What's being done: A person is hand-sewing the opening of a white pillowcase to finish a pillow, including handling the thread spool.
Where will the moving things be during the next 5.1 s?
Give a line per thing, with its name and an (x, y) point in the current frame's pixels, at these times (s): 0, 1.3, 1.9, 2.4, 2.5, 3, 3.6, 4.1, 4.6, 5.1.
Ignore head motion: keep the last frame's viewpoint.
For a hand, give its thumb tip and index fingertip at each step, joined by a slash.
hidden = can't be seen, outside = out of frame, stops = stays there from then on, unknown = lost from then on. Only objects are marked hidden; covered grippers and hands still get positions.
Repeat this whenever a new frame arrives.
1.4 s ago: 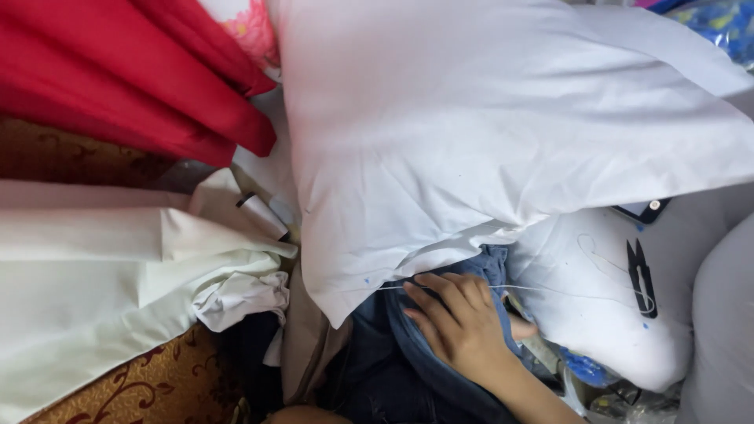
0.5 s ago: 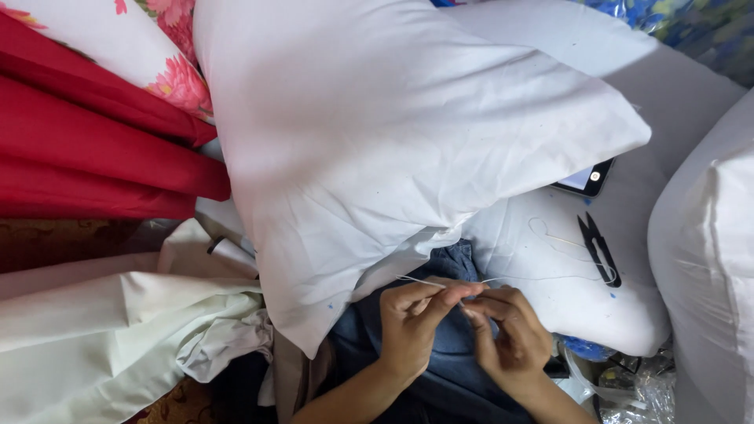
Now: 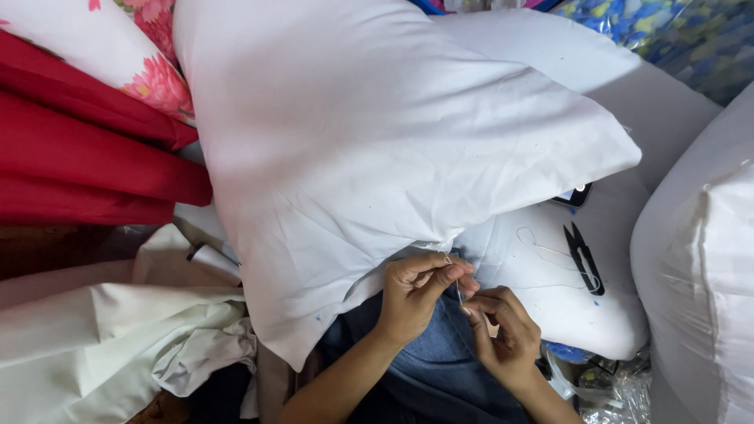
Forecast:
needle with white thread: (457, 286) (478, 296) (474, 296) (475, 296) (476, 294) (489, 299) (514, 297) (499, 288) (482, 280) (478, 288)
left hand: (461, 267)/(472, 268) (475, 291)/(478, 298) (475, 289)/(475, 296) (475, 287)/(477, 291) (476, 287)/(471, 295) (481, 296)/(485, 291) (480, 310)/(516, 296) (488, 304)/(511, 284) (471, 304)/(487, 279) (473, 294)/(474, 291)
right hand: (468, 307)/(465, 304) (494, 290)/(487, 289) (486, 293)/(479, 286) (488, 292)/(483, 292) (483, 295)/(478, 298) (495, 300)/(497, 300) (529, 299)/(527, 300) (520, 296)/(522, 290) (491, 279)/(487, 281) (481, 295)/(477, 302)

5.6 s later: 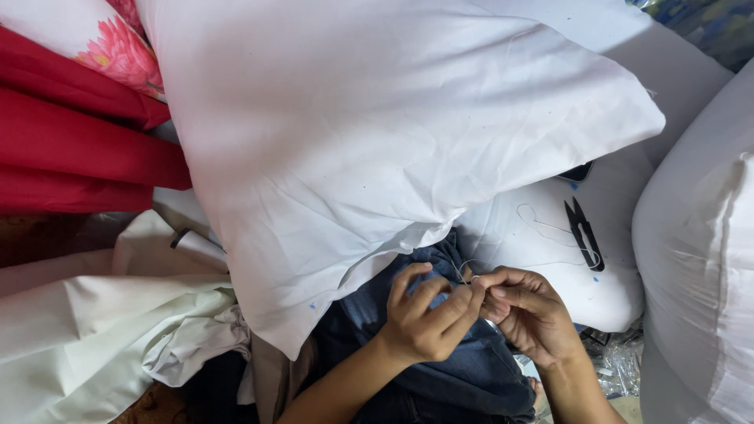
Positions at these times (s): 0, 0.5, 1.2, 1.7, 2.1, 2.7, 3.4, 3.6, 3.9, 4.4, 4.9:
black thread snips: (583, 234) (583, 234) (583, 234) (583, 234) (583, 234) (587, 236) (583, 283) (550, 299) (531, 310) (531, 300) (503, 293)
needle with white thread: (475, 277) (473, 273) (521, 270) (483, 283) (480, 291) (477, 288) (488, 297) (486, 299) (484, 302) (488, 299) (484, 295)
left hand: (478, 287)/(479, 285) (466, 274)/(464, 274) (488, 290)/(493, 274) (485, 274)/(488, 276) (483, 288)/(487, 288) (471, 295)/(479, 299) (484, 306)/(486, 307) (484, 309)/(487, 314) (488, 316)/(487, 317) (487, 307)/(484, 307) (478, 301)/(476, 303)
right hand: (495, 289)/(478, 280) (477, 289)/(474, 288) (547, 267)/(552, 265) (482, 290)/(486, 285) (477, 300)/(479, 295) (586, 236)/(602, 210) (608, 286)/(607, 275) (501, 286)/(529, 272) (487, 316)/(483, 298) (490, 295)/(494, 297) (515, 297)/(476, 269)

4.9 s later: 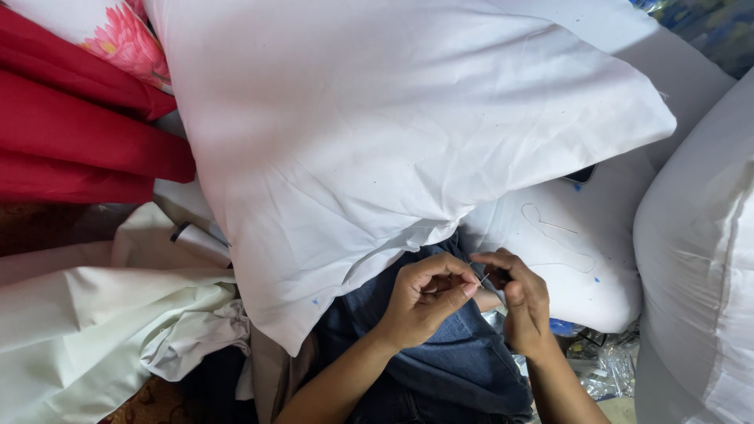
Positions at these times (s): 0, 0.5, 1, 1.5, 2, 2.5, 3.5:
black thread snips: (501, 279) (492, 290) (502, 289) (499, 295) (511, 293) (497, 291) (600, 219)
needle with white thread: (482, 281) (478, 289) (475, 281) (477, 289) (478, 288) (478, 292) (461, 280)
left hand: (476, 288)/(474, 290) (480, 295)/(478, 295) (477, 292)/(473, 293) (475, 296)/(478, 289) (477, 297)/(479, 290) (477, 300)/(480, 295) (475, 307)/(477, 304)
right hand: (512, 284)/(474, 258) (489, 298)/(485, 283) (494, 298)/(499, 281) (484, 300)/(506, 288) (498, 300)/(510, 281) (488, 302)/(488, 288) (563, 226)/(583, 212)

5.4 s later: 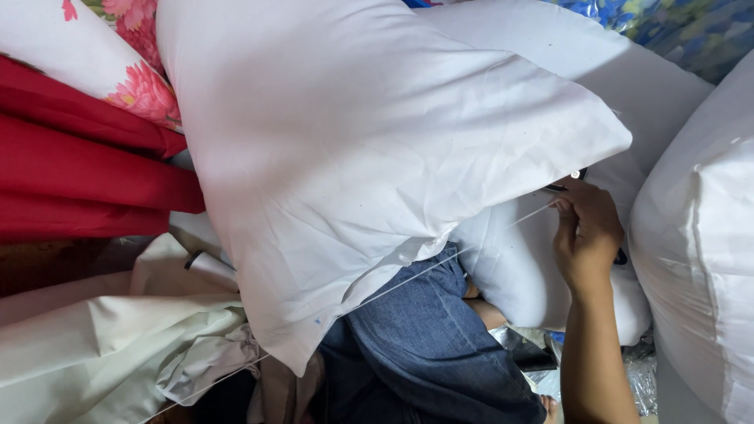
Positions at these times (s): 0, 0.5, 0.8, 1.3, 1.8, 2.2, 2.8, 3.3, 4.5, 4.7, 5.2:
needle with white thread: (395, 287) (394, 297) (406, 275) (426, 265) (416, 283) (421, 285) (413, 288) (421, 277) stops
right hand: (571, 199)/(553, 201) (561, 210)/(571, 215) (503, 221)/(512, 235) (453, 289)/(449, 281) (429, 293)/(424, 276) (420, 291)/(415, 276) (409, 285)/(409, 273) (414, 277)/(418, 266) stops

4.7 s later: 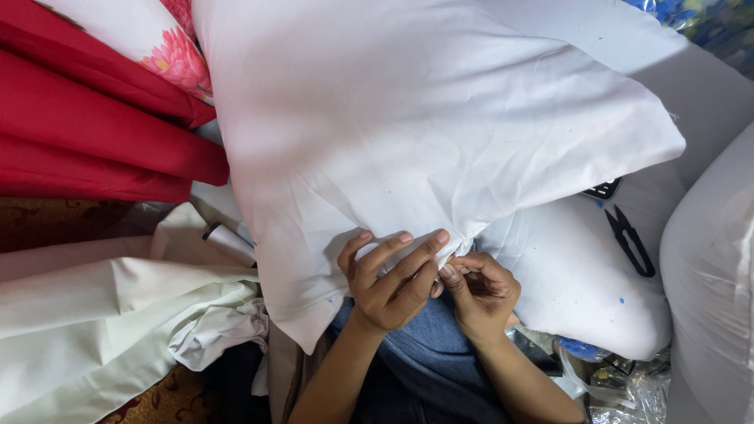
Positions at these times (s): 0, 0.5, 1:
left hand: (440, 280)/(440, 266) (432, 261)/(441, 265) (431, 256)/(441, 263)

